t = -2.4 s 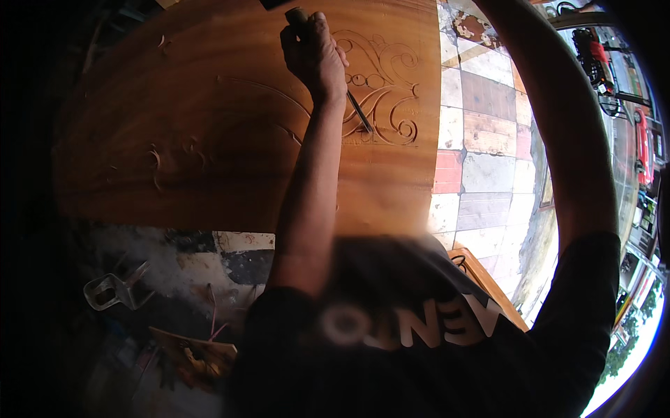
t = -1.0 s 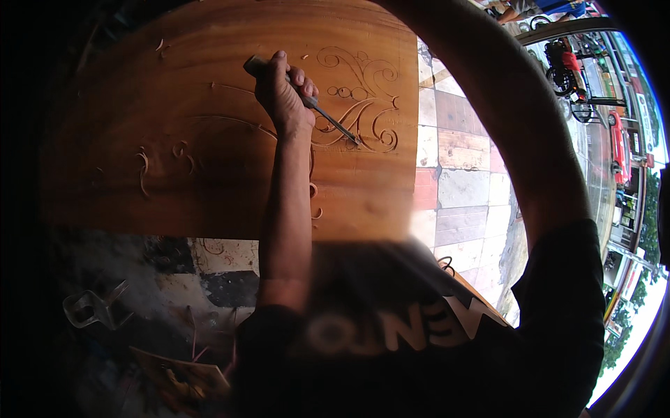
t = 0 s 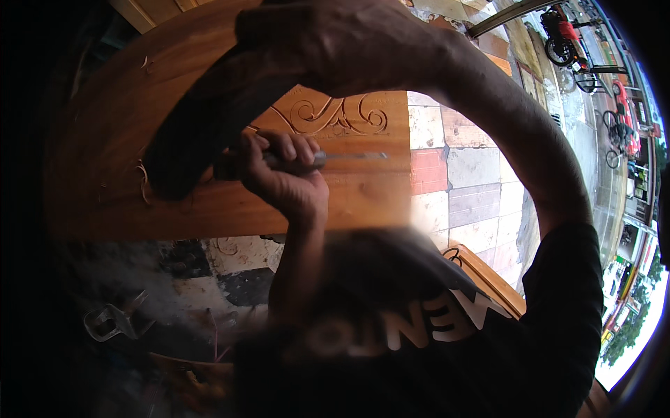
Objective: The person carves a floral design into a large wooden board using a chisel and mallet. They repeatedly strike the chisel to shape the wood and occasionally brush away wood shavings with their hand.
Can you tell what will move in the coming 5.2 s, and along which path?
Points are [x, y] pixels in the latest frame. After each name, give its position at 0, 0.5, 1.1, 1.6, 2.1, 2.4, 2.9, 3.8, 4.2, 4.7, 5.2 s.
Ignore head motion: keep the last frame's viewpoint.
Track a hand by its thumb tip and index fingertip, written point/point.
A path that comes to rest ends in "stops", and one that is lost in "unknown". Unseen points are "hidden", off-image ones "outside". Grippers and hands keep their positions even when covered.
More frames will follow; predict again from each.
wood-handled chisel: [298, 161] [222, 177] [318, 168] [318, 56] [362, 65] [366, 70] [368, 72] [338, 72] [318, 67] [288, 78] [272, 102]
dark wooden block mallet: [225, 110] [469, 137] [467, 192] [457, 227] [472, 201] [475, 198] [512, 158] [483, 56] [463, 16] [344, 8] [218, 44]
left hand: [240, 138]/[262, 144] [247, 168]/[230, 144] [343, 173]/[315, 134] outside/[325, 11] [388, 9]/[391, 26] [396, 18]/[397, 33] [401, 20]/[404, 38] [362, 12]/[356, 32] [321, 2]/[326, 26] [273, 26]/[273, 38] [235, 60]/[239, 72]
right hand: [272, 60]/[208, 72] [439, 162]/[467, 138] [406, 200]/[432, 179] [403, 233]/[427, 216] [418, 210]/[442, 193] [423, 208]/[448, 192] [464, 170]/[492, 155] [432, 26]/outside outside outside [251, 10]/[213, 23]

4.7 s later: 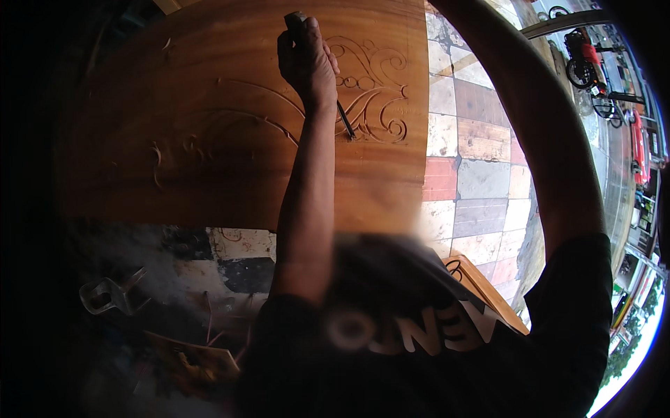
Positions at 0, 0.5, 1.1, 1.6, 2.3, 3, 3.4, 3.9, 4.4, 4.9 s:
wood-handled chisel: [322, 75] [303, 96] [286, 126] [331, 61] [344, 66] [357, 68] [385, 72] [412, 93] [425, 114] [317, 121]
dark wooden block mallet: [387, 15] [256, 31] [225, 83] [469, 60] [511, 65] [491, 56] [482, 52] [477, 69] [524, 124] [439, 173]
left hand: [314, 22]/[312, 34] [271, 50]/[274, 62] [243, 98]/[247, 105] [311, 6]/[311, 18] [348, 12]/[338, 18] [373, 25]/[361, 29] [418, 44]/[409, 39] [453, 82]/[449, 74] [463, 116]/[466, 110] [332, 131]/[333, 100]
right hand: outside [293, 3]/[253, 10] [270, 43]/[222, 48] [456, 104]/[483, 66] [478, 41]/[511, 11] outside [449, 45]/[445, 5] [480, 109]/[496, 74] [491, 139]/[526, 126] [408, 211]/[445, 181]

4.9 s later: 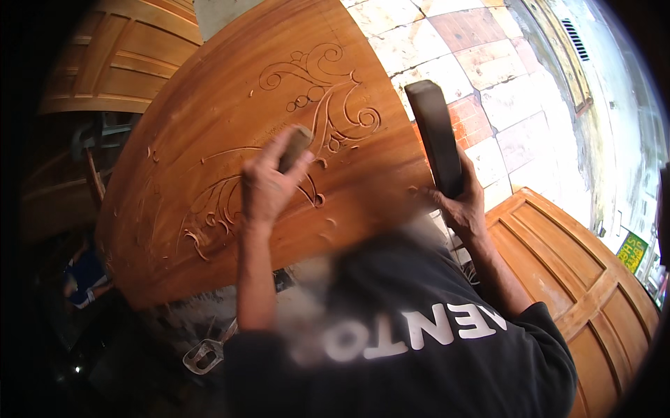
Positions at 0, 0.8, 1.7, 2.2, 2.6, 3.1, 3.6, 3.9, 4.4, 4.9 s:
wood-handled chisel: [291, 155] [197, 222] [191, 199] [192, 191] [195, 199] [194, 202] [196, 199] [196, 198] [191, 204] [189, 204]
dark wooden block mallet: [437, 139] [287, 218] [295, 226] stops
left hand: [309, 156]/[295, 128] [207, 217]/[188, 204] [196, 196]/[180, 190] [198, 189]/[182, 181] [203, 199]/[184, 191] [203, 203]/[183, 194] [203, 201]/[185, 191] [203, 199]/[184, 190] [198, 200]/[177, 191] [197, 201]/[176, 192]
right hand: [423, 191]/[449, 142] [318, 247]/[293, 219] [393, 295]/[407, 283] [359, 363]/[365, 354] [346, 349]/[341, 341] [334, 342]/[332, 332] [343, 334]/[343, 323] [353, 328]/[354, 315] [378, 324]/[380, 308] [358, 265]/[367, 237]

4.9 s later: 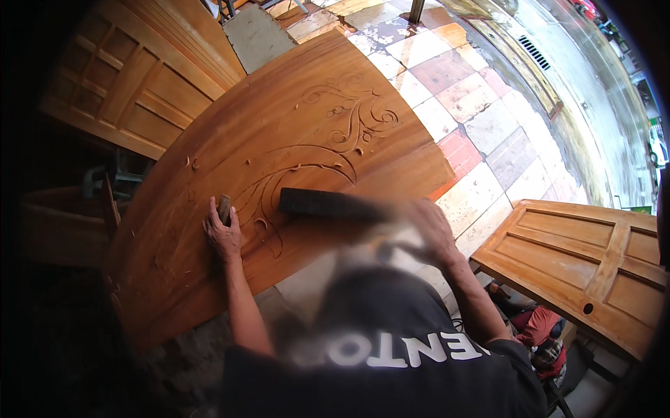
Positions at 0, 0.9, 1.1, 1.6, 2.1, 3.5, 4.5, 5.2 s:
wood-handled chisel: [224, 211] [227, 211] [222, 208] [312, 189] [391, 160] [383, 153] [391, 135] [387, 118]
dark wooden block mallet: [340, 206] [361, 204] [362, 205] [472, 151] [479, 178] [484, 201] [461, 151] [455, 116]
left hand: [232, 209]/[213, 196] [234, 209]/[218, 208] [231, 204]/[214, 206] [332, 178]/[313, 152] [442, 178]/[433, 166] [415, 186]/[402, 162] [432, 148]/[422, 133] [438, 114]/[418, 104]
right hand: [397, 244]/[403, 204] [397, 207]/[387, 180] [396, 212]/[390, 187] [449, 184]/[457, 176] [453, 202]/[467, 193] [450, 215]/[466, 202] [446, 182]/[461, 157] [452, 148]/[464, 120]

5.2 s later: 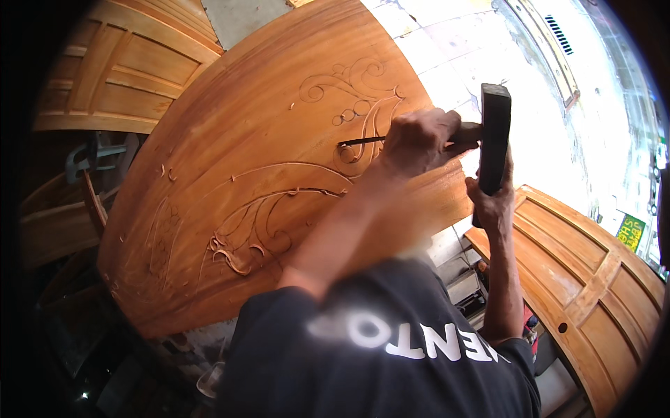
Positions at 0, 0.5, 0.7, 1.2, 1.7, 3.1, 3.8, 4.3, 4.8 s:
wood-handled chisel: [410, 137] [409, 124] [407, 117] [395, 104] [378, 95] [330, 89] [310, 97] [309, 98] [297, 108]
dark wooden block mallet: [493, 146] [546, 127] [491, 105] [507, 91] [515, 60] [410, 3] [340, 17] [354, 6] outside
left hand: [476, 148]/[454, 127] [463, 105]/[456, 128] [458, 98]/[452, 116] [440, 74]/[440, 91] [418, 49]/[420, 62] [344, 40]/[346, 51] [307, 47]/[308, 51] [306, 48]/[307, 55] [284, 60]/[284, 67]
right hand: [479, 178]/[501, 149] [527, 137]/[535, 123] [481, 134]/[498, 105] [495, 117]/[509, 85] [494, 36]/[514, 27] [417, 24]/outside [380, 39]/[334, 4] [363, 4]/outside outside

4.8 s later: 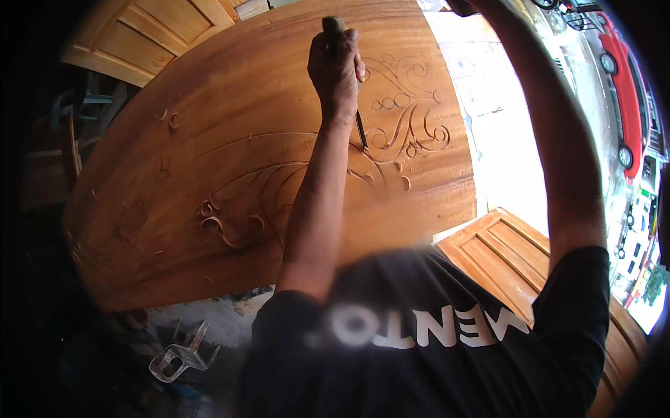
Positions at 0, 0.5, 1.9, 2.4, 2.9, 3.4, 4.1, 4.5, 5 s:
wood-handled chisel: [350, 82] [328, 93] [254, 177] [250, 164] [236, 160] [236, 157] [347, 174] [364, 218] [327, 137]
dark wooden block mallet: [461, 7] [396, 16] [494, 185] [475, 146] [457, 154] [461, 156] [468, 174] [476, 200] [491, 141]
left hand: [357, 32]/[348, 39] [323, 44]/[316, 53] [278, 182]/[240, 149] [277, 165]/[239, 140] [266, 156]/[223, 146] [258, 150]/[220, 145] [371, 173]/[346, 144] [408, 193]/[398, 157] [273, 101]/[277, 89]
right hand: outside outside [447, 177]/[461, 164] [437, 167]/[451, 156] [435, 173]/[454, 148] [434, 170]/[454, 151] [438, 171]/[438, 166] [445, 188]/[446, 173] [461, 171]/[465, 157]

